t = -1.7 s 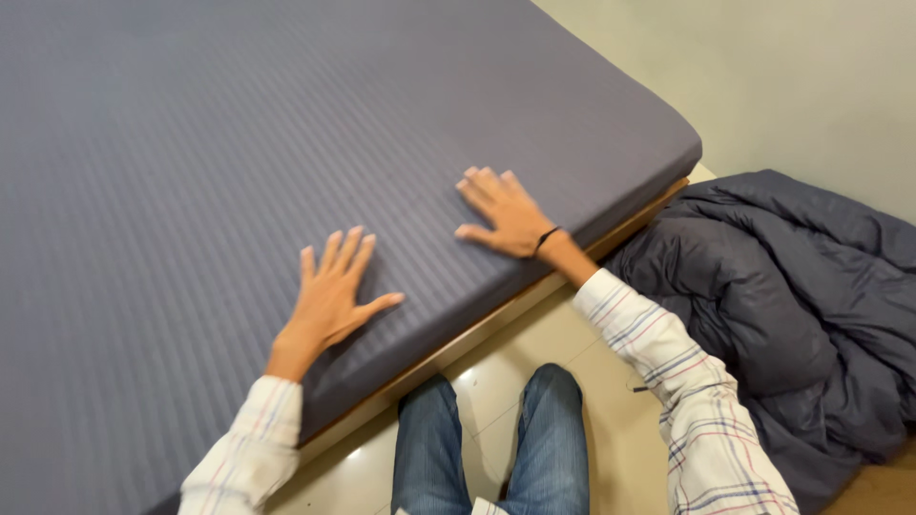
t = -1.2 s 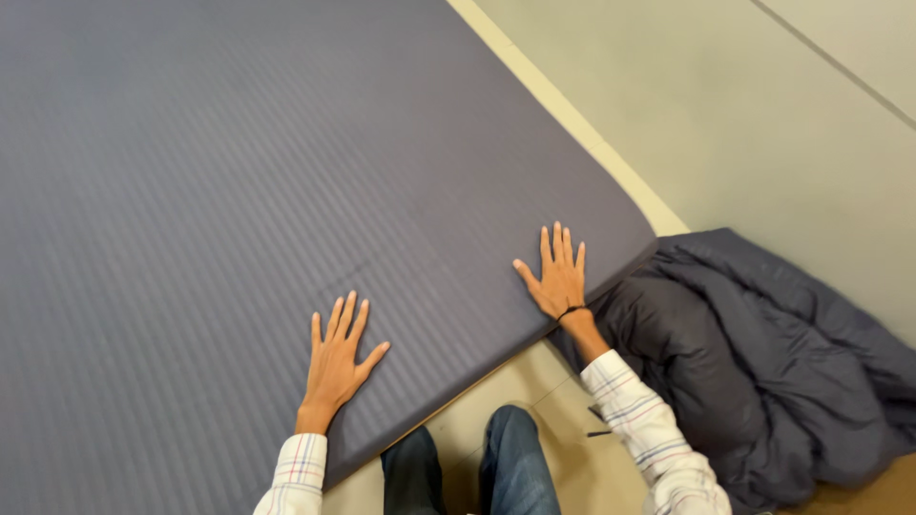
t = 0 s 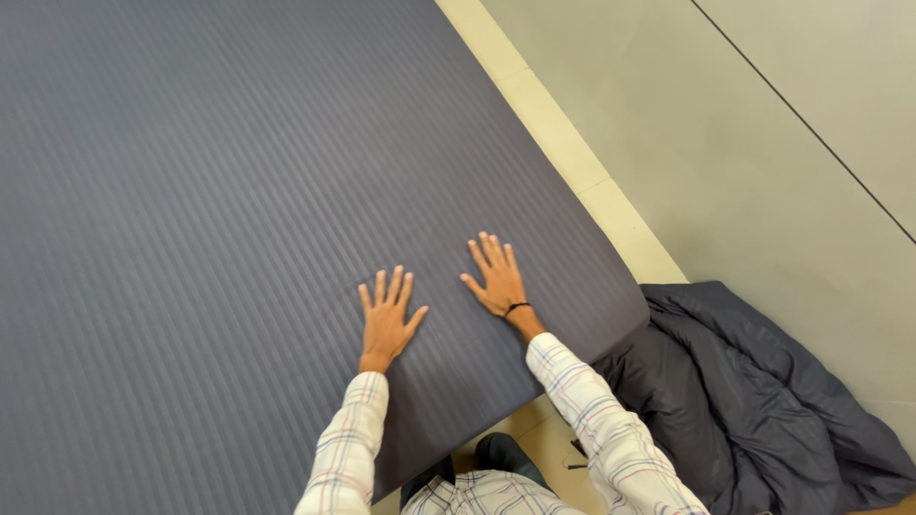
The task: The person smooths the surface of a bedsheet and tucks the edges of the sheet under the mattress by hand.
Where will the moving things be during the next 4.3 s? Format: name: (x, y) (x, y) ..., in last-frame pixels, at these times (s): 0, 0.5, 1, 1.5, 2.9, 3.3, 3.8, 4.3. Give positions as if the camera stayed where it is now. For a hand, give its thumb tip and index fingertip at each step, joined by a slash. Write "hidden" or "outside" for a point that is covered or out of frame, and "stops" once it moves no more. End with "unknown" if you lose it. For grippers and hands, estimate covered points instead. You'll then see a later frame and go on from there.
left hand: (427, 307)/(411, 273) (392, 315)/(358, 297) (445, 392)/(429, 355) (352, 302)/(322, 276) (319, 299)/(290, 272) (302, 301)/(271, 275) stops
right hand: (462, 277)/(473, 240) (479, 306)/(502, 268) (418, 245)/(436, 204) (428, 239)/(440, 205) (408, 205)/(411, 172) (523, 157)/(552, 140) (337, 188)/(330, 154) (444, 98)/(463, 70)

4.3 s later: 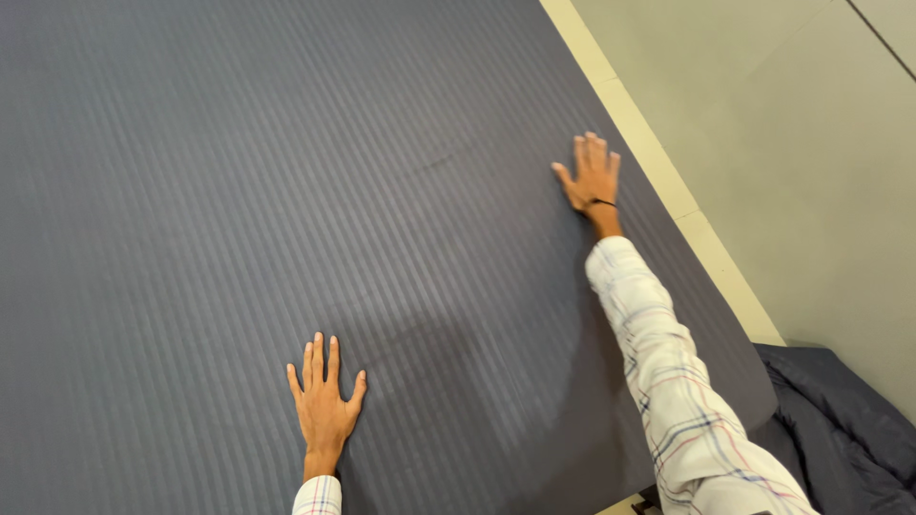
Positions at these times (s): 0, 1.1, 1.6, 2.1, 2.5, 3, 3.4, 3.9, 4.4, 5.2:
left hand: (362, 372)/(333, 339) (365, 375)/(337, 341) (357, 375)/(329, 342) (357, 387)/(332, 348) (230, 484)/(194, 456) (309, 421)/(285, 383) (291, 421)/(270, 383) (234, 414)/(204, 383) (193, 425)/(165, 395) (164, 458)/(145, 422)
right hand: (556, 162)/(583, 133) (397, 204)/(399, 166) (586, 180)/(612, 151) (649, 307)/(689, 287) (676, 394)/(736, 391) (417, 355)/(445, 315) (350, 434)/(356, 382) (277, 418)/(284, 362) (245, 407)/(255, 351) (159, 503)/(165, 432)

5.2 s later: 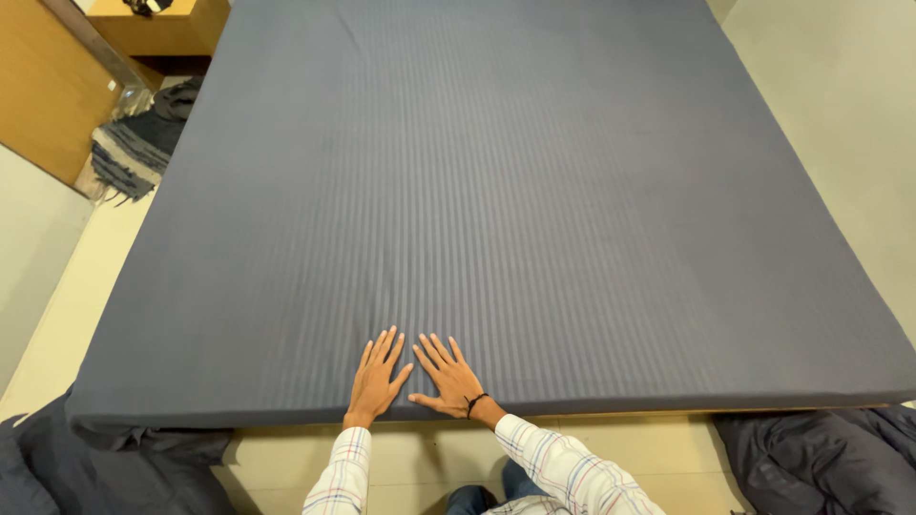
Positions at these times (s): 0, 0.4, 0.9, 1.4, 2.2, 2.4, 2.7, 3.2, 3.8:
grey striped bedsheet: (479, 200) (479, 200) (479, 200) (443, 229) (445, 219) (446, 216) (444, 220) (447, 232) (493, 258)
left hand: (410, 366)/(401, 334) (379, 395)/(363, 357) (286, 393)/(259, 370) (253, 405)/(179, 416) (232, 417)/(161, 464) (228, 418)/(155, 470) (227, 415)/(157, 465) (231, 400)/(182, 416) (246, 437)/(230, 413)
right hand: (408, 398)/(416, 344) (379, 422)/(388, 356) (319, 450)/(325, 381) (297, 454)/(276, 394) (286, 472)/(237, 420) (285, 479)/(229, 431) (287, 475)/(230, 426) (232, 429)/(218, 355) (260, 431)/(279, 386)

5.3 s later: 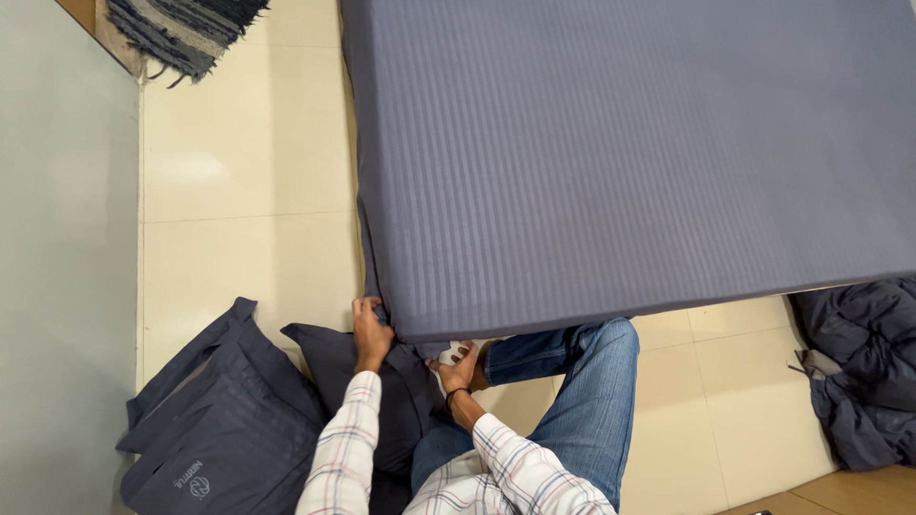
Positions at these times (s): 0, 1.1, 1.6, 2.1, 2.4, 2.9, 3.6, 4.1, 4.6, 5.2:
grey striped bedsheet: (630, 157) (620, 159) (614, 153) (617, 151) (615, 146) (616, 143) (608, 133) (607, 128) (615, 134) (604, 133)
left hand: (384, 326)/(379, 301) (396, 303)/(402, 295) (402, 340)/(362, 314) (391, 324)/(388, 326) (394, 330)/(390, 325) (385, 321)/(390, 305) (372, 314)/(374, 303) (391, 317)/(391, 302) (390, 310)/(388, 300) (388, 312)/(403, 296)
right hand: (426, 357)/(455, 340) (420, 339)/(418, 316) (413, 331)/(412, 314) (408, 352)/(415, 340) (415, 336)/(415, 321) (418, 338)/(413, 332) (386, 301)/(388, 284) (400, 301)/(400, 293) (395, 299)/(388, 296) (398, 314)/(396, 300)

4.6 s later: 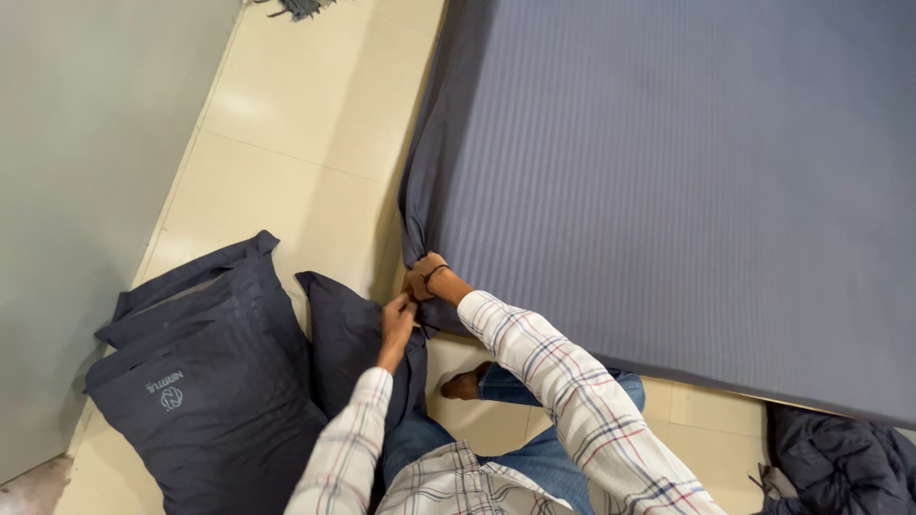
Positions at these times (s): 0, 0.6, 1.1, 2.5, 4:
grey striped bedsheet: (673, 193) (663, 189) (681, 187) (655, 176) (684, 253)
left hand: (413, 299)/(413, 289) (412, 300)/(428, 289) (402, 290)/(412, 279) (410, 248)/(416, 239) (417, 306)/(394, 293)
right hand: (420, 290)/(412, 286) (417, 306)/(418, 292) (411, 316)/(418, 297) (426, 280)/(428, 262) (430, 347)/(426, 309)

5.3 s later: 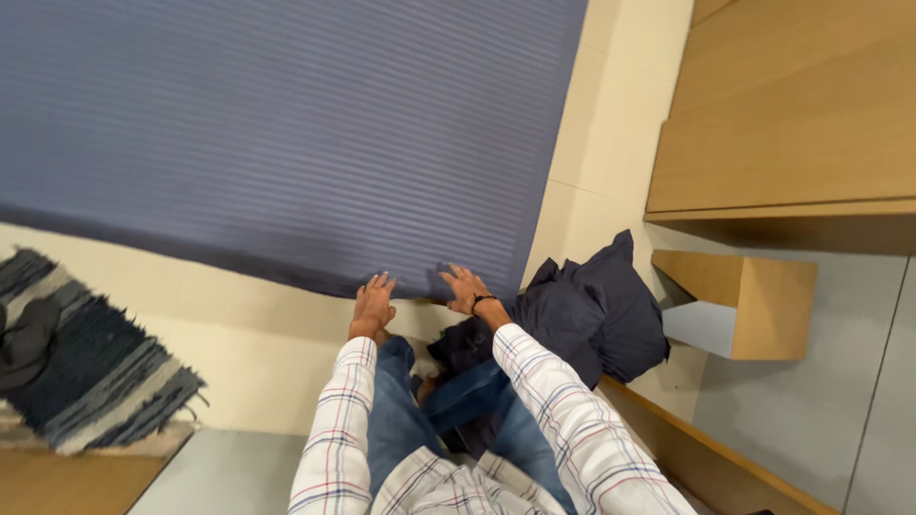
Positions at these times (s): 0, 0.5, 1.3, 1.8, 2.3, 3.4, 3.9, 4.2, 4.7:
grey striped bedsheet: (286, 136) (369, 170) (382, 202) (380, 191) (383, 190) (357, 196) (331, 177) (330, 171) (315, 165)
left hand: (394, 309)/(396, 275) (428, 303)/(443, 266) (421, 306)/(430, 290) (435, 306)/(423, 282) (438, 320)/(430, 291) (383, 300)/(386, 289) (358, 288)/(357, 272) (364, 273)/(355, 253) (349, 273)/(354, 254)
right hand: (448, 306)/(439, 271) (457, 315)/(454, 265) (454, 302)/(447, 290) (454, 305)/(471, 299) (489, 308)/(505, 308) (463, 322)/(463, 316) (370, 293)/(376, 261) (371, 290)/(374, 260) (363, 287)/(362, 252)

